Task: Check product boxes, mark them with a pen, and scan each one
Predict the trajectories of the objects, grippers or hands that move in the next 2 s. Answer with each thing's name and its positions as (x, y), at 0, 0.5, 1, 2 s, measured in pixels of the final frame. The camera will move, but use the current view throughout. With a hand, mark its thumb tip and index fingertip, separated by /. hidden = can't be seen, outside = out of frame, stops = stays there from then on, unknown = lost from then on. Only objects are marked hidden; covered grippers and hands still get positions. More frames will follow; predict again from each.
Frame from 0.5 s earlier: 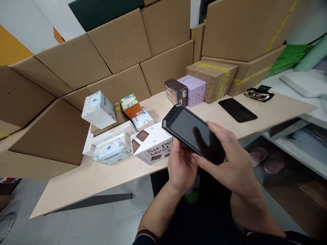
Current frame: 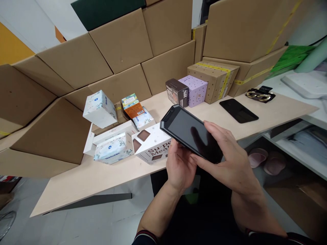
black handheld scanner phone: (192, 134) (191, 133) (210, 120) (209, 125)
white Super Meal box: (153, 144) (153, 144) (153, 144) (159, 140)
left hand: (174, 136)/(187, 131) (174, 136)/(188, 131) (165, 192)/(168, 177) (131, 155)/(133, 145)
right hand: (194, 151)/(203, 122) (194, 151)/(203, 121) (207, 131)/(219, 112) (178, 144)/(170, 116)

